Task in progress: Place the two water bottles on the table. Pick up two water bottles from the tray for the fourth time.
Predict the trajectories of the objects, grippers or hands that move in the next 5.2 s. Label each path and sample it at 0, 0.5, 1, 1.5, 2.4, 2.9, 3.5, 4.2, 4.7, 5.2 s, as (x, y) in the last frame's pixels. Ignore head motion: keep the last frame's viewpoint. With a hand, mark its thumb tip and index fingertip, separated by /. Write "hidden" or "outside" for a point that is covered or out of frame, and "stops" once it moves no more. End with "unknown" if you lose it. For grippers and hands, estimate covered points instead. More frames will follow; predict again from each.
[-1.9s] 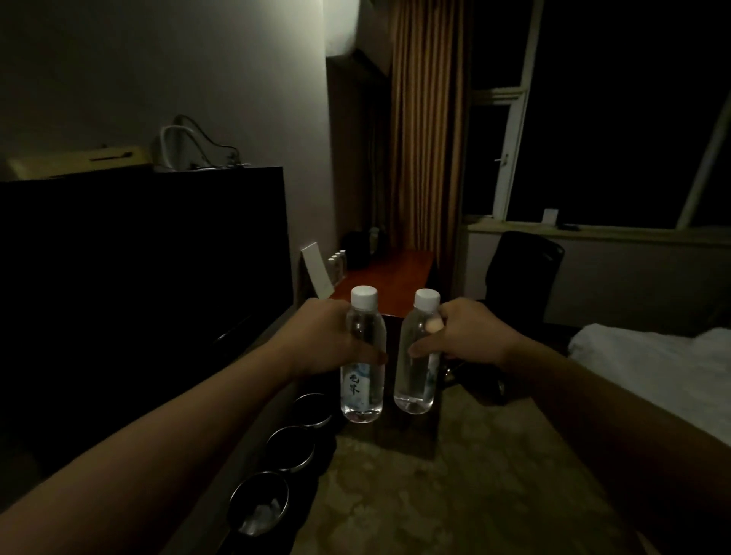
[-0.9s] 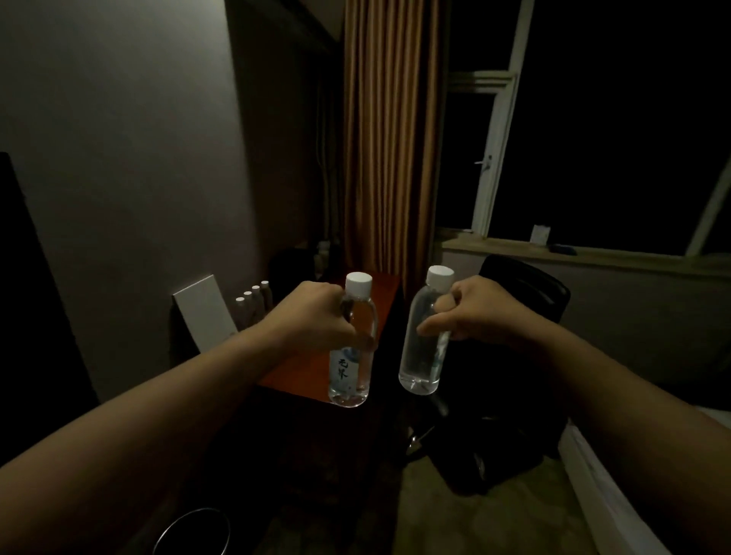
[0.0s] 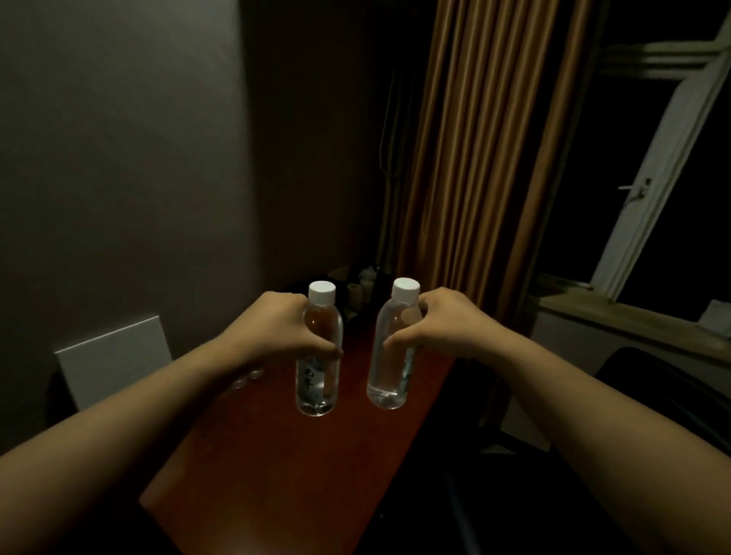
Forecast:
clear water bottle with white cap: (319, 349) (299, 288) (288, 278) (280, 297) (274, 330) (272, 334) (269, 332) (269, 332) hidden hidden
clear water bottle with white cap: (395, 346) (342, 278) (307, 272) (293, 296) (286, 323) (283, 323) (282, 325) (282, 325) hidden hidden
left hand: (340, 351)/(324, 328) (316, 289)/(294, 276) (298, 280)/(282, 270) (291, 296)/(275, 295) (281, 331)/(264, 325) (277, 333)/(259, 325) (280, 319)/(265, 309) (241, 352)/(213, 338) outside unknown
right hand: (384, 343)/(397, 330) (336, 277)/(342, 269) (305, 275)/(302, 266) (293, 300)/(292, 297) (286, 327)/(282, 325) (285, 329)/(280, 323) (289, 312)/(280, 301) (261, 335)/(237, 324) outside unknown

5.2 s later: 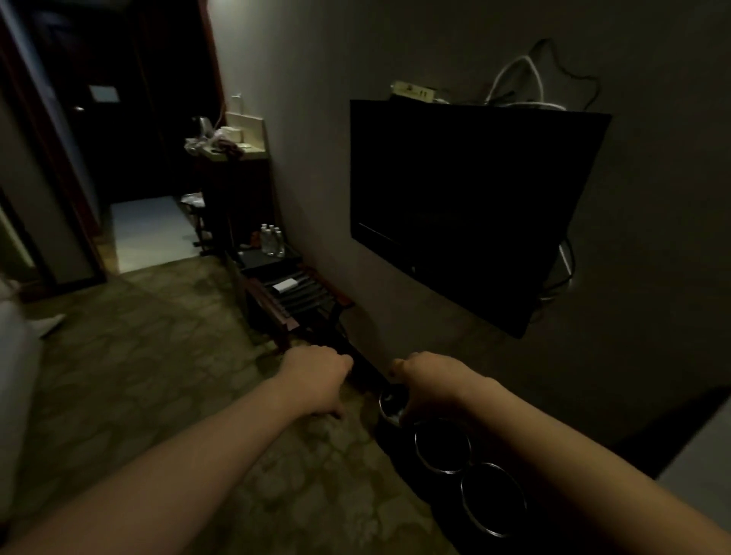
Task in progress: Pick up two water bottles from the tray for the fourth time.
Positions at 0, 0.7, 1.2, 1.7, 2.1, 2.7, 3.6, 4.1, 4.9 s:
left hand: (350, 411)/(345, 369) (283, 269)/(278, 253) (228, 236)/(227, 223) (207, 208)/(209, 200) (228, 192)/(231, 185) (241, 188)/(243, 183) (251, 217)/(258, 214) (259, 240)/(263, 238) (260, 236)/(263, 234)
right hand: (400, 421)/(394, 381) (310, 264)/(312, 248) (249, 238)/(250, 227) (222, 209)/(226, 202) (239, 193)/(244, 188) (253, 189)/(260, 186) (255, 217)/(266, 218) (261, 242)/(274, 243) (261, 236)/(270, 238)

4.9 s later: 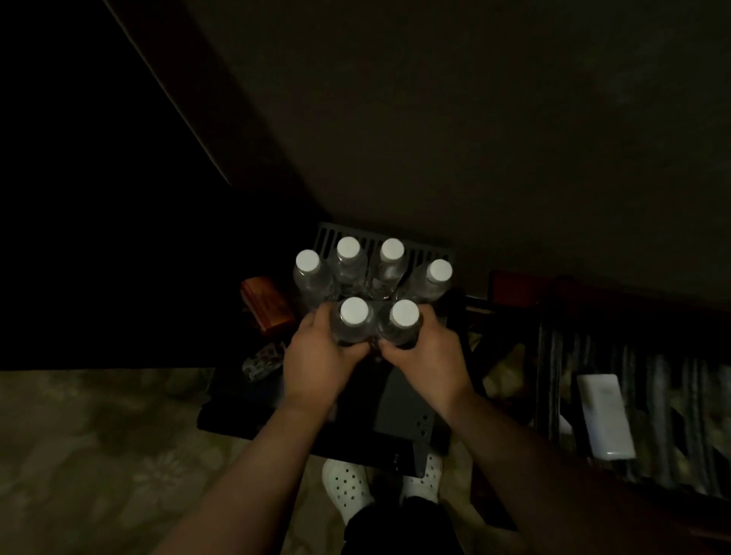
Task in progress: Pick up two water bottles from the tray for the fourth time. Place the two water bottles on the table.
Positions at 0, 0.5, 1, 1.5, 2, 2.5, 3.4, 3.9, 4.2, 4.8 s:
clear water bottle with white cap: (353, 326) (424, 255) hidden hidden hidden hidden hidden hidden hidden hidden
clear water bottle with white cap: (401, 327) (611, 309) hidden hidden hidden hidden hidden hidden hidden hidden
left hand: (373, 341)/(344, 309) (465, 326)/(406, 252) unknown
right hand: (380, 342)/(405, 309) (564, 364)/(607, 292) unknown

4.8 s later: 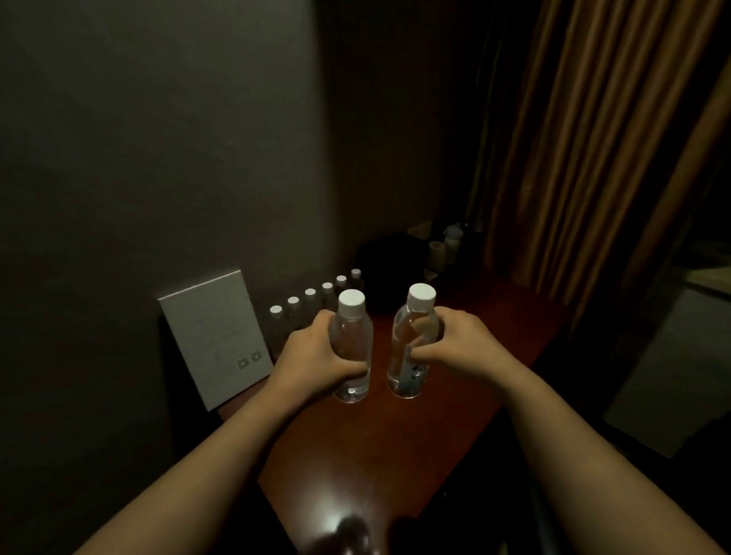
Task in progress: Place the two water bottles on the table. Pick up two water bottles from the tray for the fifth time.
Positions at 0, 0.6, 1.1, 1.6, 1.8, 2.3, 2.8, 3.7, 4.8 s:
clear water bottle with white cap: (351, 347) (323, 300) (301, 330) (298, 345) (295, 346) (292, 344) (293, 345) (293, 345) hidden
clear water bottle with white cap: (412, 342) (366, 284) (338, 311) (320, 329) (314, 331) (310, 331) (309, 333) (309, 333) hidden
left hand: (365, 366)/(347, 326) (338, 307)/(311, 288) (315, 335)/(289, 320) (309, 345)/(290, 339) (310, 346)/(288, 341) (308, 346)/(285, 340) (312, 357)/(273, 345) outside unknown
right hand: (409, 356)/(413, 330) (369, 292)/(361, 276) (343, 318)/(335, 306) (320, 333)/(316, 323) (314, 336)/(310, 325) (311, 339)/(307, 326) (328, 337)/(325, 329) (156, 547)/(130, 501) unknown

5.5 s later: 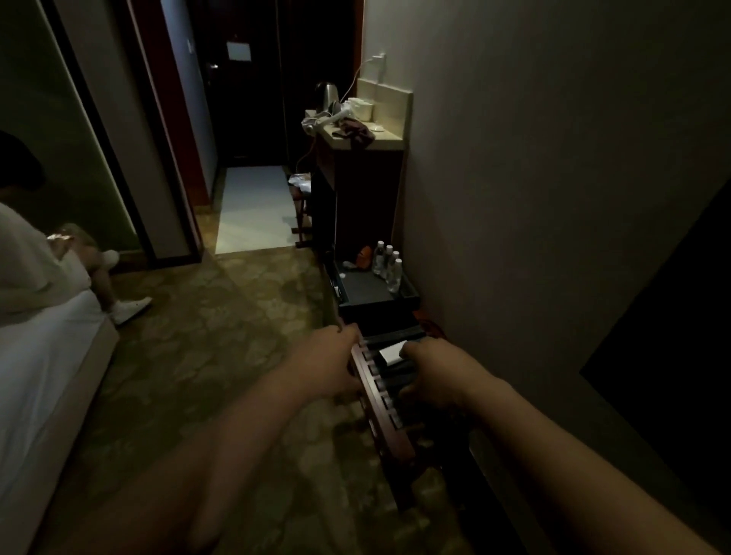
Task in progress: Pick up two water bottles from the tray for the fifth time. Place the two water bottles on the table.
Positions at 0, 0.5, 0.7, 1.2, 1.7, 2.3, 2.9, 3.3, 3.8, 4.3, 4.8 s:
clear water bottle with white cap: (378, 259) (378, 259) (378, 259) (378, 259) (378, 259) (378, 259) (379, 257) (378, 255) (381, 222) (386, 196) (369, 219)
clear water bottle with white cap: (394, 276) (394, 276) (394, 276) (394, 276) (394, 276) (394, 276) (395, 275) (394, 272) (392, 237) (387, 204) (346, 219)
left hand: (363, 377)/(361, 332) (308, 256)/(312, 239) (320, 234)/(326, 217) (340, 202)/(344, 191) (356, 198)/(362, 197) (367, 238)/(375, 234) (377, 258)/(383, 251) (378, 255)/(381, 250) (375, 222)/(381, 218) (380, 193)/(392, 189) (355, 214)/(381, 210)
right hand: (399, 390)/(401, 356) (341, 261)/(348, 247) (347, 241)/(355, 230) (361, 203)/(369, 199) (371, 207)/(386, 204) (375, 248)/(392, 253) (387, 272)/(404, 276) (385, 268)/(399, 272) (383, 233)/(399, 237) (377, 202)/(396, 203) (339, 214)/(356, 219)

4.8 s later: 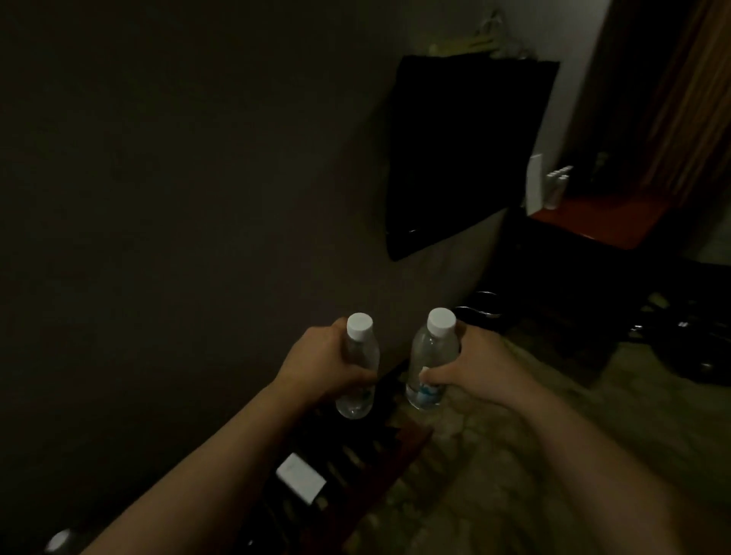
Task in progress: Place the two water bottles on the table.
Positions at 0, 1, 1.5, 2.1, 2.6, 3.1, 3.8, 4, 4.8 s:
clear water bottle with white cap: (358, 366) (618, 220) (659, 192) (706, 167) (679, 153) (639, 152) (584, 170) (576, 176) (566, 185)
clear water bottle with white cap: (432, 359) (686, 223) (718, 190) outside (717, 148) (666, 143) (592, 167) (583, 172) (569, 181)
left hand: (377, 376)/(362, 333) (632, 226)/(628, 212) (672, 197)/(671, 183) (719, 166)/(713, 160) (690, 152)/(682, 148) (648, 151)/(636, 146) (590, 167)/(578, 168) (581, 175)/(571, 173) (570, 184)/(559, 182)
right hand: (420, 379)/(429, 342) (673, 233)/(682, 217) (705, 200)/(717, 189) outside (709, 155)/(710, 146) (662, 149)/(662, 142) (593, 171)/(583, 168) (584, 175)/(575, 173) (570, 184)/(562, 182)

